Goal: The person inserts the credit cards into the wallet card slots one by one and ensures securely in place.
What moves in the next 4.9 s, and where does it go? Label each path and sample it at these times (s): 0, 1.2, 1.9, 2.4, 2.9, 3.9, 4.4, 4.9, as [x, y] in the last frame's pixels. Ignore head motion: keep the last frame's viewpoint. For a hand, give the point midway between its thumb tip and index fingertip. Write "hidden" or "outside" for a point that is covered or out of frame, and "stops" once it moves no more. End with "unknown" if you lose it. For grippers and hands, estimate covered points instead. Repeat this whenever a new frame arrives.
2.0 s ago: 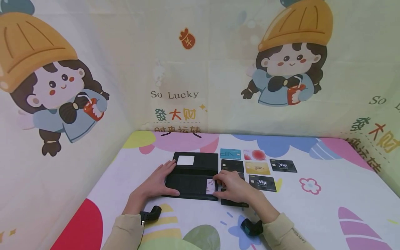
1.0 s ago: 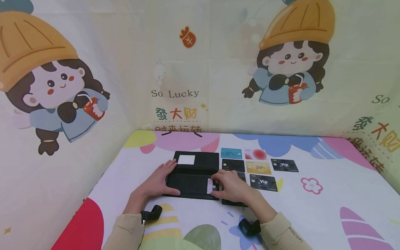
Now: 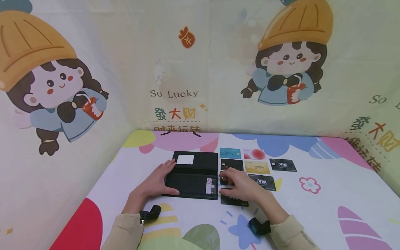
black VIP card: [233, 199] [233, 199] [233, 199] [234, 197] [233, 197] [232, 198] [232, 196] [232, 191]
right hand: [219, 186] [235, 193] [240, 199] [241, 201] [241, 200] [239, 200] [239, 197] [239, 192]

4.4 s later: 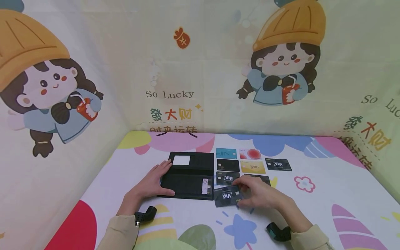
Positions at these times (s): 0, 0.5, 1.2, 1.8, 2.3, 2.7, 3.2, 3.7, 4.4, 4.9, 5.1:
black VIP card: [228, 196] [228, 191] [225, 183] [222, 180] [219, 179] [217, 179] [215, 180] [212, 182] [210, 184] stops
right hand: [235, 197] [235, 192] [233, 187] [229, 184] [226, 184] [225, 183] [221, 184] [219, 185] stops

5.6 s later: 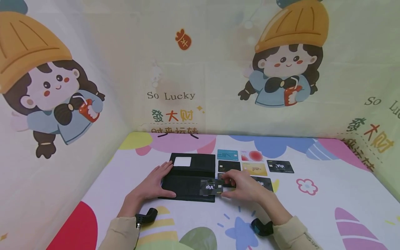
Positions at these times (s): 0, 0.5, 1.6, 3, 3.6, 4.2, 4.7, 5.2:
black VIP card: [211, 187] [208, 187] [206, 187] stops
right hand: [221, 190] [218, 190] [210, 190] [205, 191] [204, 191] [208, 188] [219, 186] [231, 184]

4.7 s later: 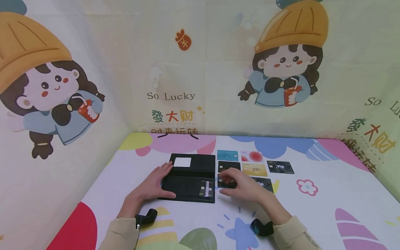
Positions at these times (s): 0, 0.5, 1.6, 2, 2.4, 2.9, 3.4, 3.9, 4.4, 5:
right hand: [219, 187] [231, 185] [256, 182] [263, 184] [267, 184] stops

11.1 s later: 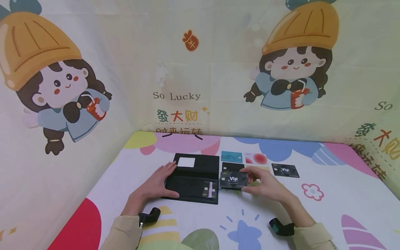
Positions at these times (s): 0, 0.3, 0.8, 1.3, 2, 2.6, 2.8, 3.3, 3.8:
black VIP card: [234, 180] [230, 181] [223, 182] [216, 184] [212, 187] [211, 188] stops
right hand: [242, 183] [237, 184] [230, 185] [223, 187] [218, 190] [217, 191] [217, 192] [220, 191] [217, 192]

